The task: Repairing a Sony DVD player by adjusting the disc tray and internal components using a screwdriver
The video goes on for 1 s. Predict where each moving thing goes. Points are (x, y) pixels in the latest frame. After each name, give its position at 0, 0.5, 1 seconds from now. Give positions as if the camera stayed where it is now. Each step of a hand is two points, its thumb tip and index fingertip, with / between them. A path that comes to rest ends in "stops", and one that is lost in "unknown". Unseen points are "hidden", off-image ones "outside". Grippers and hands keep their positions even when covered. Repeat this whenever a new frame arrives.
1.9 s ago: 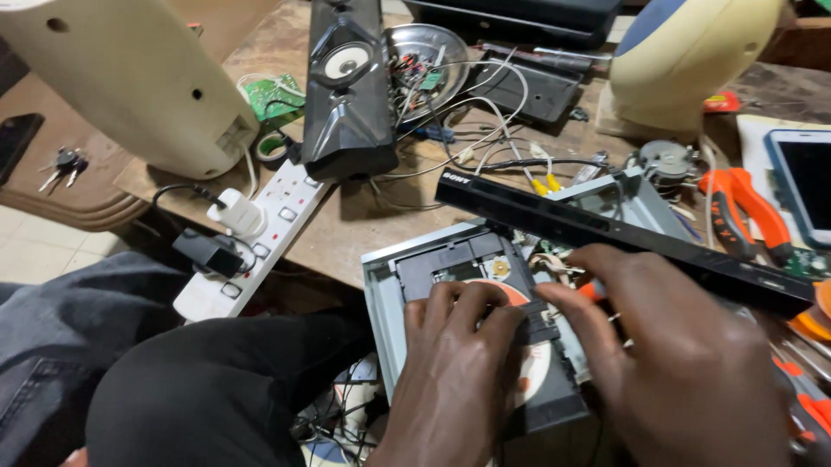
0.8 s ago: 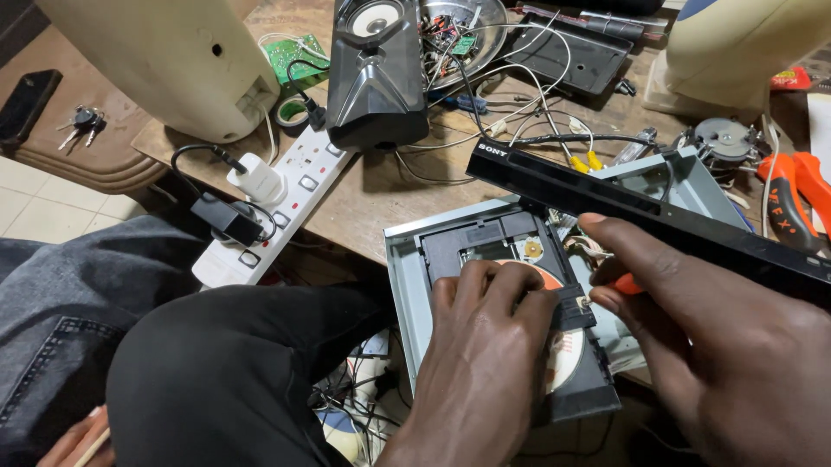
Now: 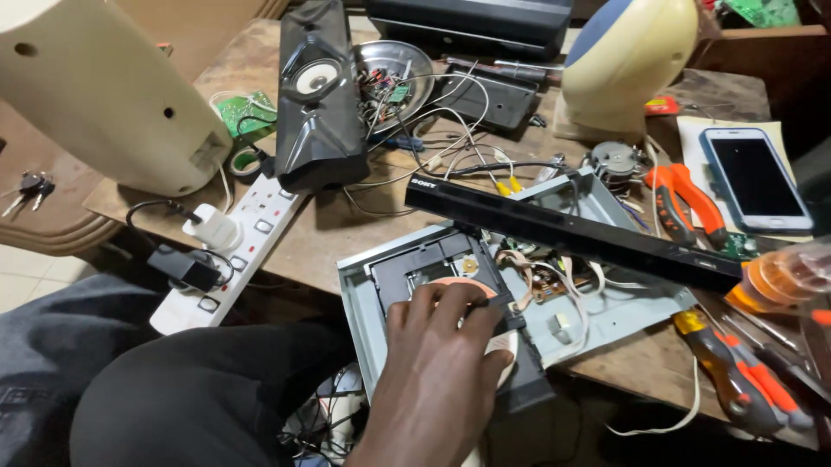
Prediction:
orange and grey precision screwdriver: (701, 312) outside (768, 365)
left hand: (505, 357)/(504, 315) (507, 355)/(502, 318) (488, 351)/(486, 311)

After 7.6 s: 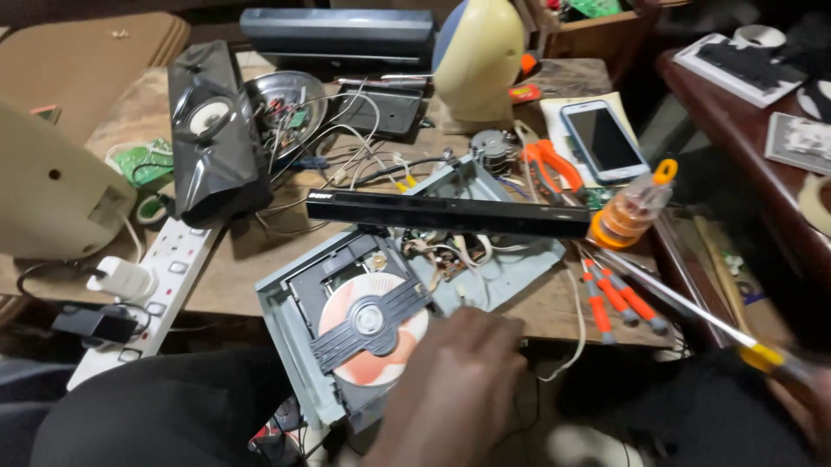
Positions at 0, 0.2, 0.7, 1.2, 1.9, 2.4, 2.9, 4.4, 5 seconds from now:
orange and grey precision screwdriver: (634, 300) (634, 300) (634, 300) (634, 300) (634, 300) (634, 300) (634, 300) (655, 306) (655, 347)
large black and yellow screwdriver: (786, 368) (735, 341) (617, 350) (585, 307) stops
left hand: (520, 361)/(521, 328) (578, 374)/(572, 360) (579, 372)/(603, 318) (559, 380)/(577, 324) (532, 414)/(550, 337) (535, 421)/(551, 346) (533, 411)/(543, 348) (524, 404)/(529, 354) (358, 280)/(338, 270)
right hand: (751, 379)/(769, 372) (739, 324)/(779, 348) (612, 363)/(636, 349) (600, 339)/(625, 324) (643, 324)/(646, 299) (648, 326)/(655, 315) (657, 338)/(667, 322) (680, 332)/(683, 326) (700, 361)/(678, 343)

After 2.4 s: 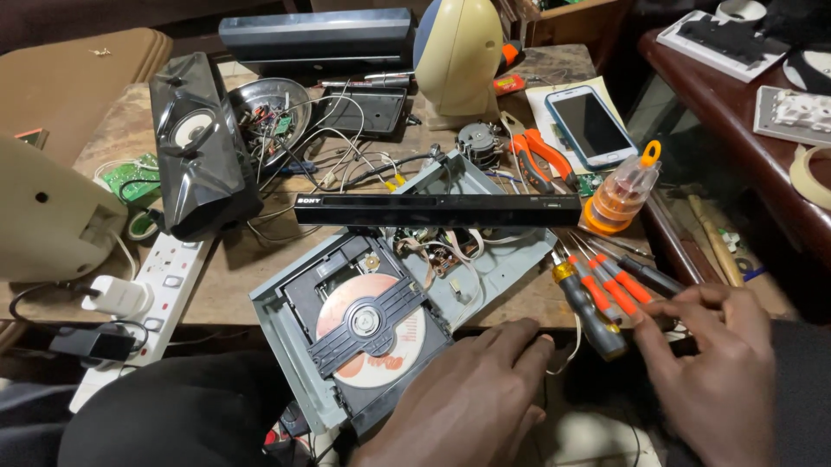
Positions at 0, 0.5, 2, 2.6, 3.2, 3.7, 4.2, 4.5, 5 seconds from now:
orange and grey precision screwdriver: (627, 282) (627, 282) (652, 294) (658, 334) (496, 270) (451, 235) (425, 237) (422, 243) (418, 247)
left hand: (535, 419)/(547, 341) (532, 409)/(539, 344) (522, 402)/(525, 351) (347, 285)/(326, 276) (288, 276)/(288, 261) (408, 288)/(416, 276) (410, 322)/(405, 324) (404, 340)/(414, 327) (405, 344)/(412, 327)
right hand: (647, 314)/(653, 303) (657, 326)/(666, 309) (680, 319)/(683, 313) (705, 347)/(682, 329) (541, 254)/(538, 234) (447, 250)/(454, 207) (425, 249)/(428, 193) (419, 253)/(423, 201) (411, 257)/(419, 216)

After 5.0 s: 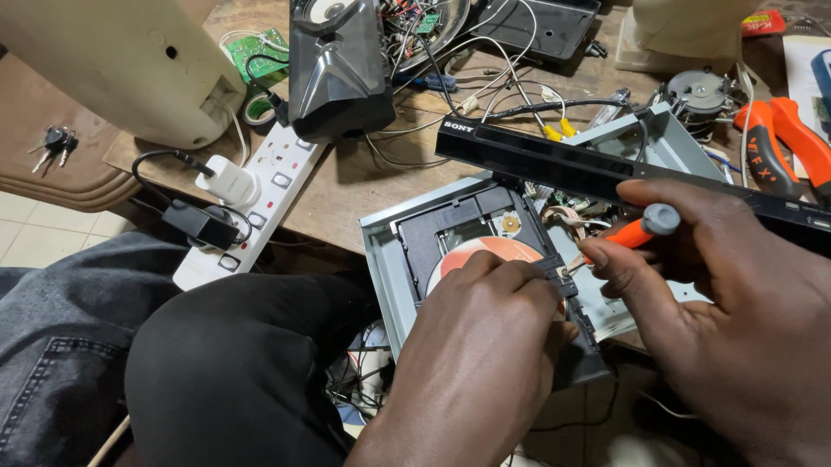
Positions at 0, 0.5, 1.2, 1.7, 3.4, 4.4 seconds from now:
orange and grey precision screwdriver: (628, 235) (609, 240) outside outside (773, 228) (610, 224)
left hand: (537, 340)/(548, 322) (533, 342)/(546, 323) (562, 338)/(539, 340) (559, 350)/(545, 337) (568, 368)/(544, 350) (565, 354)/(551, 323)
right hand: (594, 241)/(628, 186) (575, 246)/(615, 225) (780, 237)/(797, 267) outside (784, 226)/(794, 177) (605, 218)/(604, 175)

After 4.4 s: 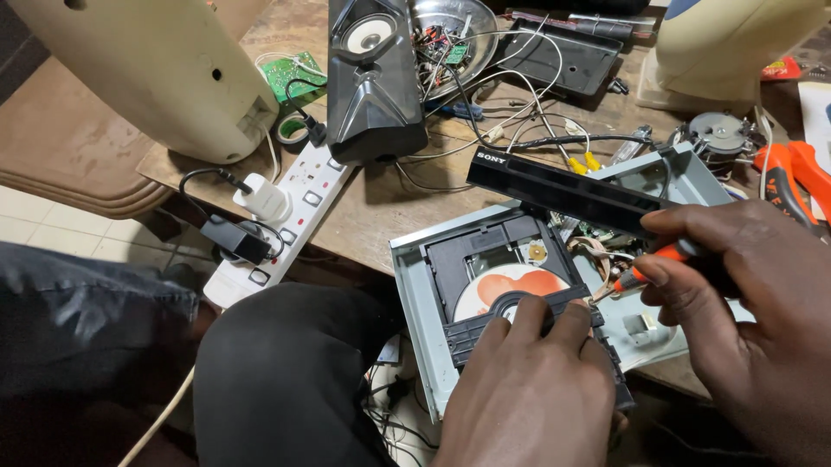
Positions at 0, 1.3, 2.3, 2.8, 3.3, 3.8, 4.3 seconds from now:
orange and grey precision screwdriver: (656, 263) (613, 286) (614, 279) (796, 268) outside outside outside
left hand: (601, 387)/(584, 353) (618, 431)/(590, 377) (621, 436)/(593, 381) (570, 386)/(566, 368) (586, 371)/(569, 331) (571, 389)/(566, 329) (530, 369)/(536, 292)
right hand: (652, 257)/(650, 215) (628, 312)/(589, 272) (599, 295)/(591, 235) (723, 275)/(715, 263) outside outside outside

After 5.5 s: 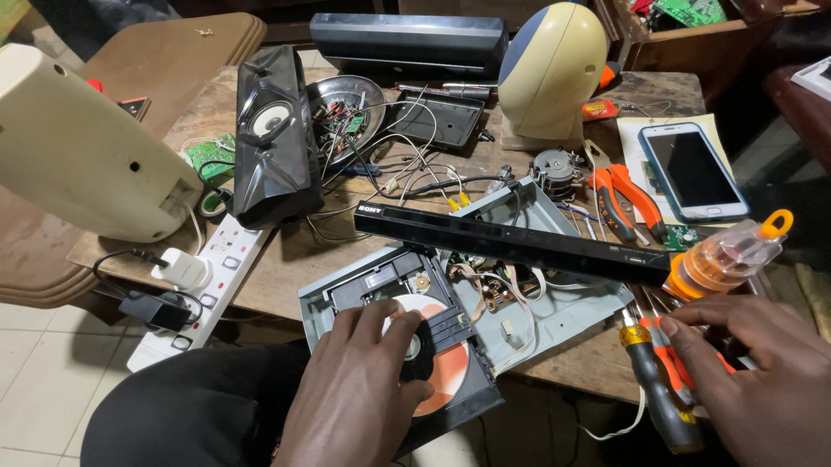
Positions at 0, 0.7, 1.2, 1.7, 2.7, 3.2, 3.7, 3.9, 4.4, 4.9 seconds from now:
left hand: (420, 398)/(417, 318) (248, 264)/(221, 241) (269, 297)/(274, 273) (273, 291)/(283, 279) (270, 292)/(253, 278) (279, 303)/(270, 300) (290, 330)/(285, 308) (288, 332)/(291, 319) (298, 344)/(304, 325) (307, 346)/(299, 334)
right hand: (674, 317)/(670, 312) (687, 321)/(688, 313) (690, 320)/(690, 313) (689, 319)/(687, 319) (680, 319)/(677, 316) (678, 316)/(674, 323) (683, 321)/(683, 316) stops

